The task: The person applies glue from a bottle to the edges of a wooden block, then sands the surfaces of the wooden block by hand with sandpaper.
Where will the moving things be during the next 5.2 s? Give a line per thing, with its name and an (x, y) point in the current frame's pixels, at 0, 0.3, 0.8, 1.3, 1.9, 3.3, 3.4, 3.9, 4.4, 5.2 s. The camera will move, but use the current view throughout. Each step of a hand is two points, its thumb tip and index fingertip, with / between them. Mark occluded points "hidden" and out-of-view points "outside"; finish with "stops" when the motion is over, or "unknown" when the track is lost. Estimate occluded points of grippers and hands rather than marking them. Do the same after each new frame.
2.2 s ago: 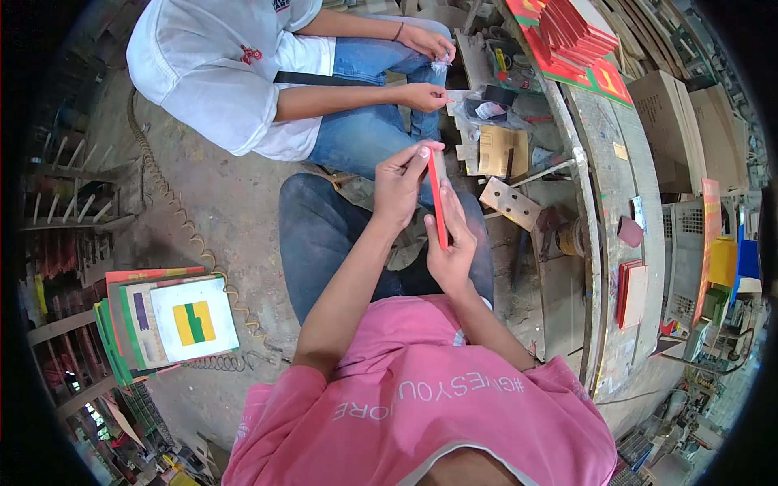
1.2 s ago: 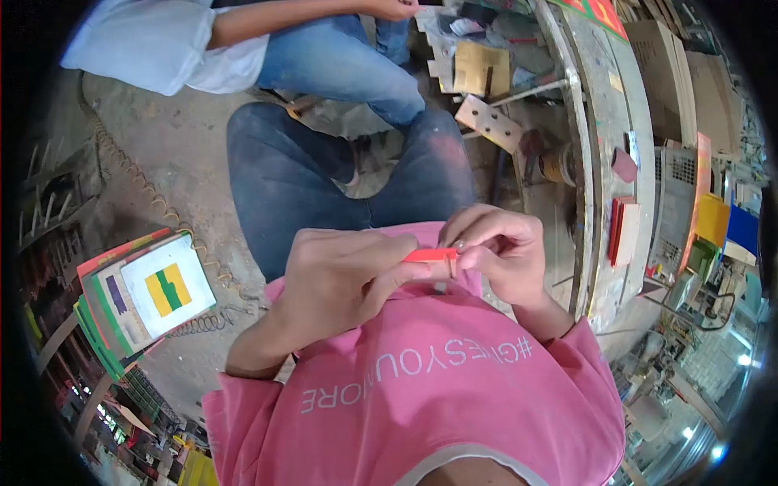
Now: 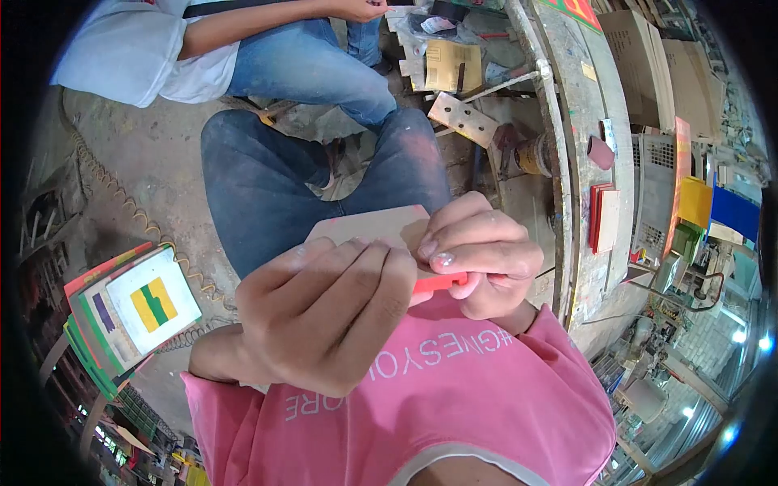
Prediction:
wooden block with red edges: (395, 243) (406, 272) (393, 309) (393, 341) (399, 343) (420, 161) (425, 152) (431, 140) (421, 123) (348, 96)
left hand: (385, 277)/(388, 250) (395, 283)/(433, 268) (368, 261)/(381, 230) (365, 290)/(385, 262) (380, 291)/(382, 267) (412, 183)/(412, 138) (416, 179)/(404, 139) (424, 165)/(418, 130) (409, 142)/(415, 104) (285, 91)/(275, 73)
right hand: (441, 291)/(429, 265) (435, 287)/(440, 249) (459, 279)/(431, 220) (406, 303)/(411, 268) (408, 306)/(413, 274) (452, 169)/(471, 155) (455, 150)/(474, 139) (454, 139)/(479, 131) (439, 124)/(455, 115) (385, 107)/(382, 98)

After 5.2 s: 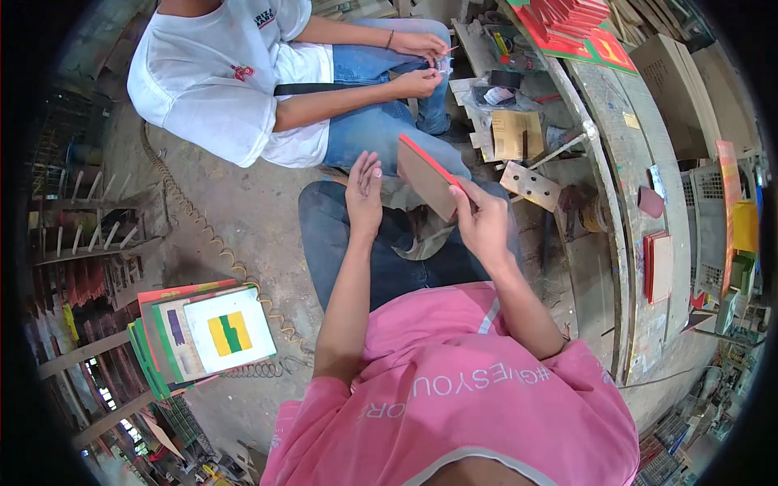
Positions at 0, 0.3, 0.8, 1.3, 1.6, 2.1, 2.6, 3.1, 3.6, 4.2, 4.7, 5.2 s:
wooden block with red edges: (428, 177) (420, 142) (425, 142) (378, 72) stops
wooden block with red edges: (661, 267) (661, 267) (661, 267) (661, 267) (661, 267) (661, 267) (668, 250) (493, 240) (473, 232) (471, 259) (479, 253) (477, 260)
folded maroon sandpaper: (650, 202) (650, 202) (650, 202) (650, 202) (650, 202) (650, 202) (650, 202) (650, 202) (672, 216) (509, 241) (511, 234) (493, 229)
left hand: (376, 169)/(366, 152) (371, 172)/(369, 162) (389, 178)/(395, 176) (406, 185)/(411, 183) (420, 201)/(421, 201) (416, 210)/(417, 210) (462, 208)/(462, 188) (463, 205)/(518, 211) (457, 198)/(487, 208) (475, 236)/(471, 211) (477, 242)/(473, 212) (481, 246)/(469, 213)
right hand: (456, 188)/(454, 180) (443, 171)/(446, 159) (448, 173)/(451, 160) (454, 203)/(461, 184) (493, 245)/(496, 227) (651, 250)/(674, 248) (650, 265)/(686, 248) (642, 191)/(658, 200) (674, 218)/(678, 208) (509, 258)/(510, 247) (515, 243)/(518, 230) (494, 246)/(492, 225)

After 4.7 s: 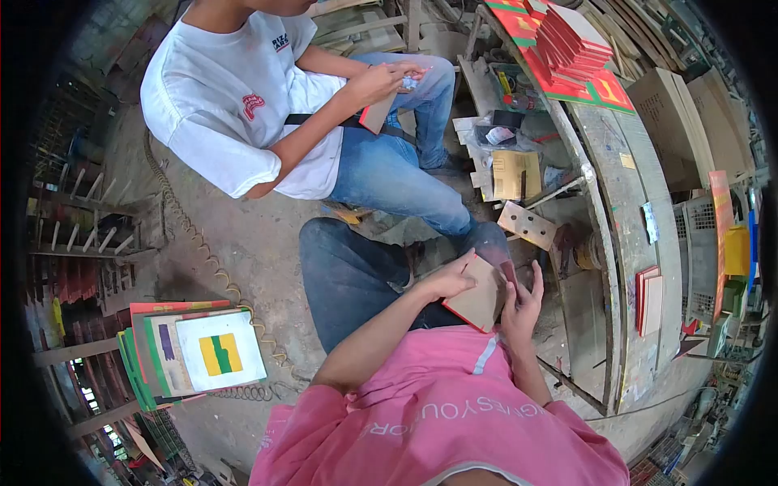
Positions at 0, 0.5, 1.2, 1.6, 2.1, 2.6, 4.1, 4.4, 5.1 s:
wooden block with red edges: (477, 292) (474, 299) (483, 297) (480, 297) (479, 298) (481, 297) (488, 294) stops
folded maroon sandpaper: (509, 276) (492, 270) (491, 264) (489, 266) (489, 267) (490, 268) (491, 255) (545, 261) (500, 272)
left hand: (476, 282)/(472, 253) (480, 286)/(469, 253) (486, 295)/(473, 268) (485, 294)/(477, 263) (485, 295)/(482, 269) (484, 295)/(482, 268) (483, 287)/(478, 282) (487, 293)/(485, 293) (487, 300)/(486, 297)
right hand: (513, 285)/(516, 272) (493, 286)/(491, 267) stops

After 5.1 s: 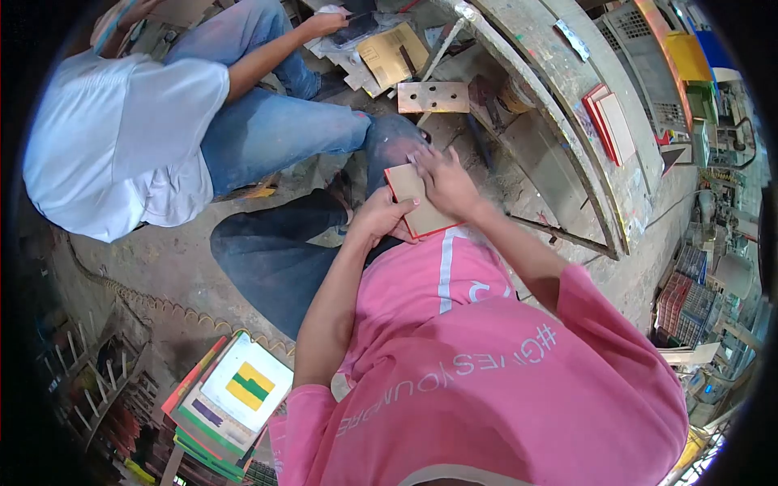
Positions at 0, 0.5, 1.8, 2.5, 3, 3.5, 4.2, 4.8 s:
wooden block with red edges: (421, 200) (418, 197) (410, 184) (419, 203) (417, 195) (423, 207) (427, 172) (479, 222)
folded maroon sandpaper: (419, 163) (425, 170) (412, 133) (381, 169) (437, 177) (449, 207) (550, 148) (567, 131)
left hand: (418, 204)/(417, 199) (417, 196)/(417, 193) (395, 189)/(398, 175) (405, 196)/(395, 176) (405, 192)/(399, 175) (407, 197)/(390, 171) (401, 201)/(375, 178) (448, 238)/(432, 222)
right hand: (424, 175)/(419, 159) (434, 183)/(429, 165) (413, 139)/(404, 122) (385, 178)/(370, 164) (447, 189)/(435, 169) (459, 227)/(450, 204) (569, 158)/(549, 126) (584, 153)/(564, 114)

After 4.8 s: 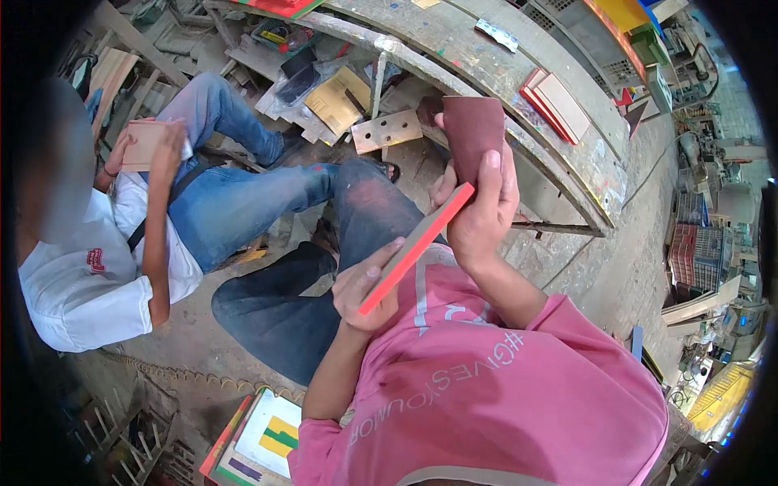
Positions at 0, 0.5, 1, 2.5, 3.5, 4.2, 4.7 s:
wooden block with red edges: (417, 248) (392, 234) (393, 243) (393, 232) (387, 231) (386, 234) (392, 236)
folded maroon sandpaper: (474, 137) (403, 184) (366, 210) (401, 201) (365, 177) (399, 226) (424, 206)
left hand: (397, 268)/(367, 260) (383, 238)/(373, 213) (384, 240)/(374, 212) (385, 235)/(376, 210) (375, 235)/(370, 211) (369, 232)/(363, 217) (371, 233)/(363, 214)
right hand: (495, 153)/(469, 121) (374, 188)/(364, 165) (380, 225)/(366, 209) (409, 210)/(402, 194) (379, 190)/(369, 170) (411, 241)/(401, 219) (423, 217)/(424, 205)

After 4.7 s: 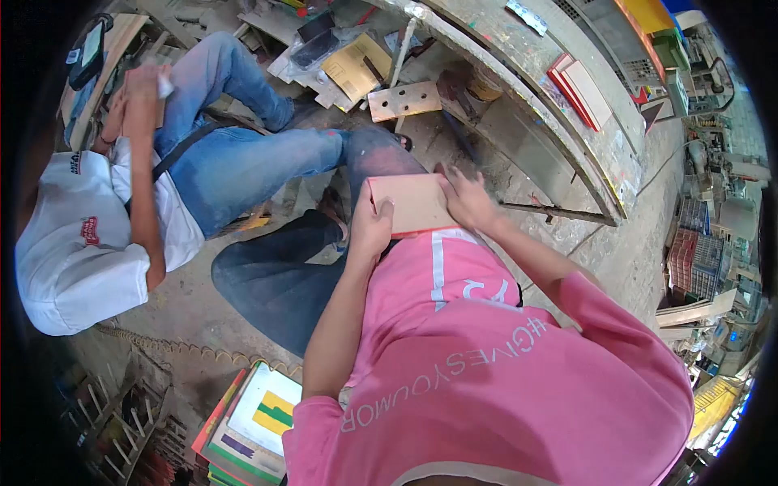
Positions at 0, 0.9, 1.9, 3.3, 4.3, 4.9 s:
wooden block with red edges: (411, 204) (414, 189) (418, 249) (411, 218) (418, 206) (396, 203)
folded maroon sandpaper: (444, 176) (471, 149) (485, 174) (374, 190) (516, 143) (422, 146)
left hand: (390, 200)/(382, 180) (385, 211)/(355, 171) (378, 247)/(374, 206) (396, 213)/(390, 190) (404, 210)/(397, 186) (353, 192)/(378, 179)
right hand: (443, 187)/(443, 176) (485, 170)/(495, 114) (459, 271)/(448, 127) (391, 202)/(369, 192) (522, 136)/(518, 115) (419, 178)/(404, 121)

